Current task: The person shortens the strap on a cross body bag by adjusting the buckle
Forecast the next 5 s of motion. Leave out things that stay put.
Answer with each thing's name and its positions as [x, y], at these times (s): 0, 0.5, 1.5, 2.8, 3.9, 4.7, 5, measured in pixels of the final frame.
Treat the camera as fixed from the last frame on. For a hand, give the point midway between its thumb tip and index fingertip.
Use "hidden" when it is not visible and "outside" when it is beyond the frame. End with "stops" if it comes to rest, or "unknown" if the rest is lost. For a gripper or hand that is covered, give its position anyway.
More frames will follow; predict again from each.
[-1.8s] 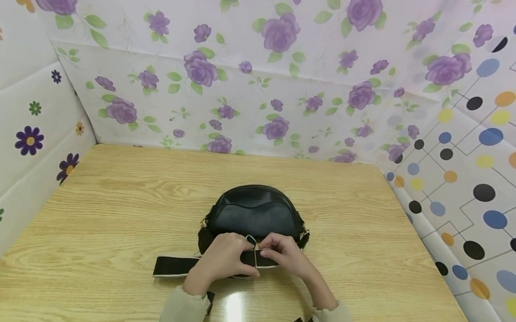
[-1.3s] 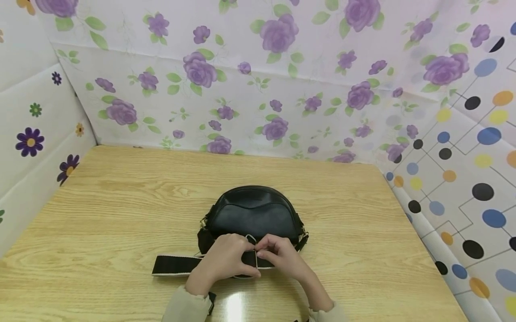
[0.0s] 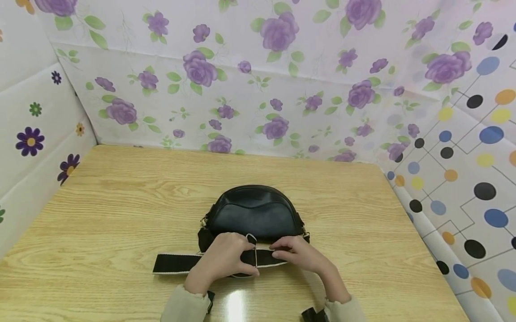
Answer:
black crossbody bag with strap: [253, 217] [252, 217] [245, 216] stops
right hand: [267, 249] [269, 246] [254, 248] [261, 248] [253, 250] stops

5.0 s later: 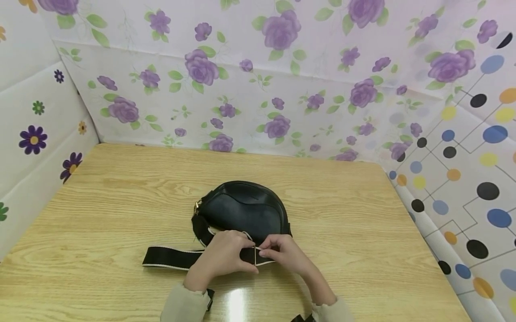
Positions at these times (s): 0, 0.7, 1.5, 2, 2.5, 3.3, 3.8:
right hand: [257, 251] [255, 250] [266, 259] [261, 259] [261, 257] [259, 255] [256, 257]

